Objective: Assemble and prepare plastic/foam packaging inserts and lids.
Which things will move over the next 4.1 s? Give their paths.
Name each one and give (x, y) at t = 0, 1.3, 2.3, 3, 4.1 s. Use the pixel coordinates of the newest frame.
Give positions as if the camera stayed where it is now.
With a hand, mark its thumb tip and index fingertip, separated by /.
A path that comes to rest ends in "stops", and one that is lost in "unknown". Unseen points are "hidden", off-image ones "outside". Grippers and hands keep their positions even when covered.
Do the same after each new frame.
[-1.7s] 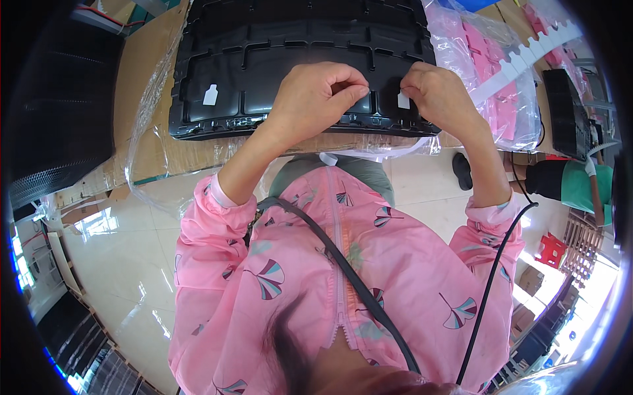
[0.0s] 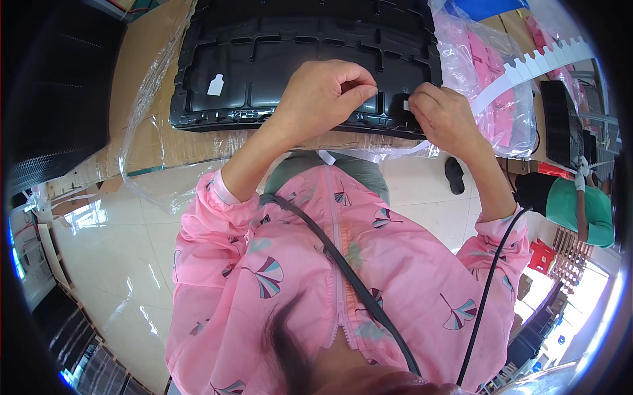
small white tape backing: (407, 105) (385, 69) (383, 70) (383, 71) (307, 16)
small white tape backing: (216, 85) (216, 85) (220, 89) (211, 96) (288, 30)
left hand: (371, 92)/(368, 85) (216, 73)/(216, 70) (216, 84)/(211, 82) (199, 103)/(198, 100) outside/(305, 13)
right hand: (417, 107)/(416, 103) (395, 69)/(395, 67) (394, 69)/(396, 67) (395, 70)/(397, 69) (322, 22)/(319, 14)

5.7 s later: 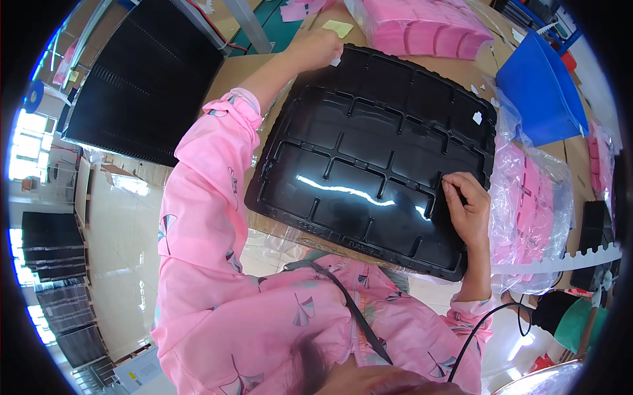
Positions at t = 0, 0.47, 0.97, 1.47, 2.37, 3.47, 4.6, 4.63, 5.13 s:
small white tape backing: (336, 61) (337, 61) (336, 62) (336, 62) (364, 95) (414, 151) (411, 155) (410, 153) (421, 164)
small white tape backing: (478, 118) (478, 118) (478, 118) (478, 118) (478, 118) (474, 115) (475, 118) (476, 118) (447, 153)
left hand: (335, 54)/(333, 53) (334, 57)/(332, 55) (333, 57)/(331, 55) (332, 60)/(329, 58) (353, 92)/(355, 95) (428, 122)/(428, 143) (430, 127)/(427, 148) (430, 127)/(428, 148) (440, 133)/(440, 157)
right hand: (449, 185)/(448, 179) (448, 185)/(448, 178) (448, 185)/(448, 178) (448, 185)/(448, 179) (448, 178)/(449, 166) (480, 111)/(479, 108) (480, 111)/(483, 115) (480, 112)/(483, 116) (460, 159)/(458, 158)

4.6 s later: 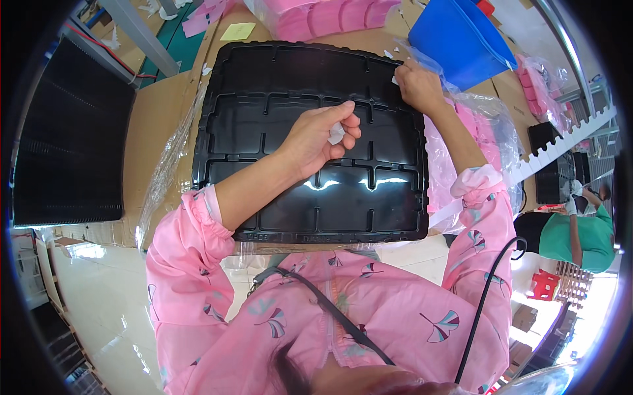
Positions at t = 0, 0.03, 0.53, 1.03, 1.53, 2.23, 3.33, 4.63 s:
pink foam sheet with cross cutouts: (472, 152) (472, 152) (472, 152) (472, 152) (472, 152) (465, 155) (505, 119) (331, 116)
small white tape backing: (395, 80) (395, 79) (373, 121) hidden hidden hidden hidden hidden
left hand: (349, 100)/(352, 121) (349, 101)/(352, 122) (361, 104)/(367, 127) (440, 32)/(436, 42) (515, 14)/(499, 17) (470, 31)/(462, 49) (483, 113)/(477, 106) (241, 159)/(228, 123)
right hand: (397, 72)/(402, 75) (398, 73)/(402, 75) (387, 122)/(385, 122) (464, 116)/(462, 110) (436, 126)/(442, 124) (440, 115)/(444, 113) (537, 70)/(531, 65) (415, 174)/(419, 156)

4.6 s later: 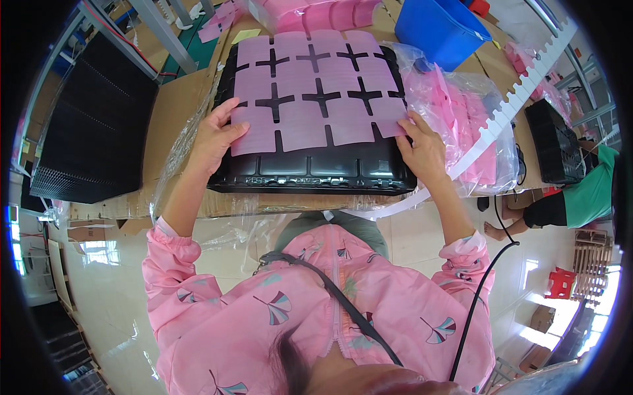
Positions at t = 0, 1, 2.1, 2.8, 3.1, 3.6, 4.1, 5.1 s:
pink foam sheet with cross cutouts: (316, 84) (310, 99) (304, 102) stops
left hand: (247, 126)/(238, 101) (237, 138)/(233, 116) (266, 82)/(257, 63) (281, 74)/(265, 55) (282, 73)/(262, 52) (279, 81)/(251, 62) (289, 81)/(268, 50) (283, 70)/(257, 47)
right hand: (402, 138)/(404, 122) (401, 168)/(400, 157) (341, 82)/(357, 65) (349, 72)/(369, 57) (352, 72)/(372, 58) (359, 78)/(381, 65) (339, 72)/(362, 56) (351, 64)/(369, 58)

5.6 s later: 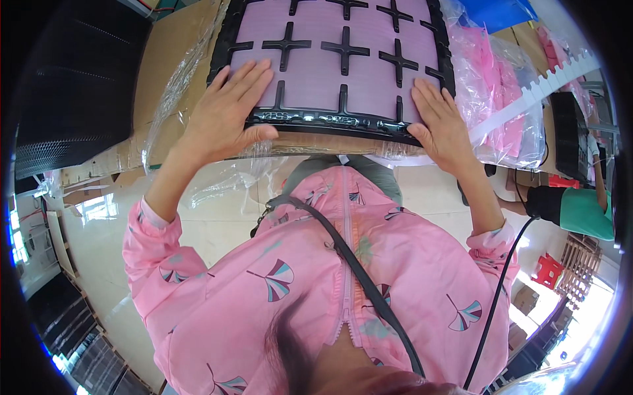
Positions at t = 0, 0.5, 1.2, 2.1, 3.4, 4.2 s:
black plastic tray: (334, 38) (334, 38) (334, 38) (334, 38) (341, 36) (355, 1)
pink foam sheet with cross cutouts: (335, 31) (335, 31) (335, 31) (335, 31) (343, 31) outside
left hand: (275, 130)/(264, 67) (269, 156)/(265, 89) (258, 158)/(241, 93) (270, 157)/(254, 89) (212, 110)/(203, 84) (321, 75)/(349, 49)
right hand: (408, 124)/(418, 89) (414, 140)/(411, 114) (431, 146)/(428, 120) (419, 144)/(416, 119) (445, 112)/(444, 104) (525, 100)/(516, 74)

